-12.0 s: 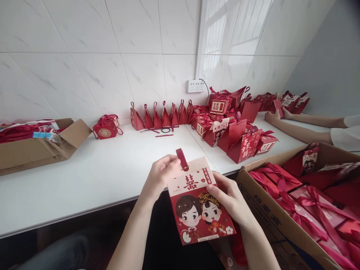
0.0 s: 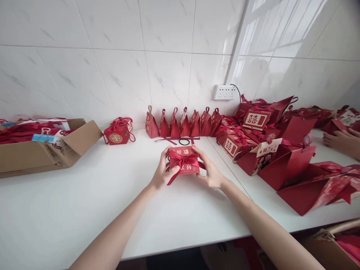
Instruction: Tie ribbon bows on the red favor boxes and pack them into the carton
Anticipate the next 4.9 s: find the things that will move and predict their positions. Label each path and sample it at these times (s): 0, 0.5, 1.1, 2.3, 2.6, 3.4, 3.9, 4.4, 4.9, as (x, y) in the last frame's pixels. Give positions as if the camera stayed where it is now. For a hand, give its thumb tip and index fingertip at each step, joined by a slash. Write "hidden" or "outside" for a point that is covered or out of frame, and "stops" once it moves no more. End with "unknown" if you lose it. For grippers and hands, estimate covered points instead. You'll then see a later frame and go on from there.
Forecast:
left hand: (179, 165)/(172, 147) (184, 169)/(174, 149) (187, 164)/(174, 151) stops
right hand: (198, 175)/(191, 148) (198, 158)/(201, 161) (199, 158)/(200, 158) (196, 163)/(195, 160) (197, 163)/(199, 165) (201, 159)/(200, 159) (201, 158)/(200, 160) (199, 161)/(199, 162) (200, 161)/(205, 162)

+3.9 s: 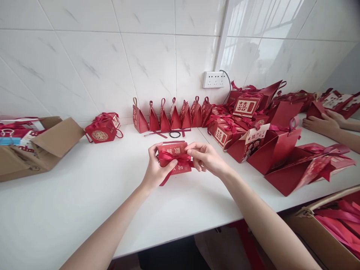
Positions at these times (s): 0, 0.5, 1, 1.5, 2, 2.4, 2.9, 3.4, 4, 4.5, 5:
left hand: (176, 160)/(162, 146) (175, 160)/(162, 146) (175, 160)/(162, 146) (175, 160)/(162, 146) (175, 160)/(162, 146) (175, 160)/(162, 146) (175, 160)/(162, 146) (175, 160)/(162, 146) (173, 158)/(162, 146) (164, 153)/(159, 156) (161, 152)/(160, 157)
right hand: (187, 151)/(186, 152) (185, 154)/(185, 155) (186, 154)/(192, 154) (187, 155)/(190, 155) (192, 153)/(192, 151) (189, 155)/(190, 154) (184, 157)/(185, 152) (188, 156)/(186, 151) (190, 148)/(191, 149) (184, 151)/(192, 160) (186, 148)/(192, 158)

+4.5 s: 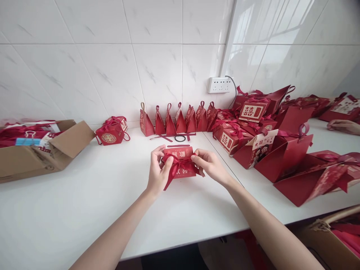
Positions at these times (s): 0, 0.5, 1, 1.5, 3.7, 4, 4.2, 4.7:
right hand: (191, 155)/(198, 164) (192, 152)/(198, 162) (193, 149)/(199, 160) (192, 154)/(196, 154) unknown

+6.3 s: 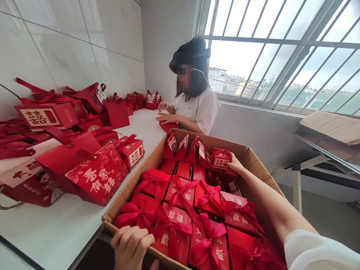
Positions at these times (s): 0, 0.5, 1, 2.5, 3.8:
left hand: (153, 253)/(152, 240) (164, 259)/(160, 235) unknown

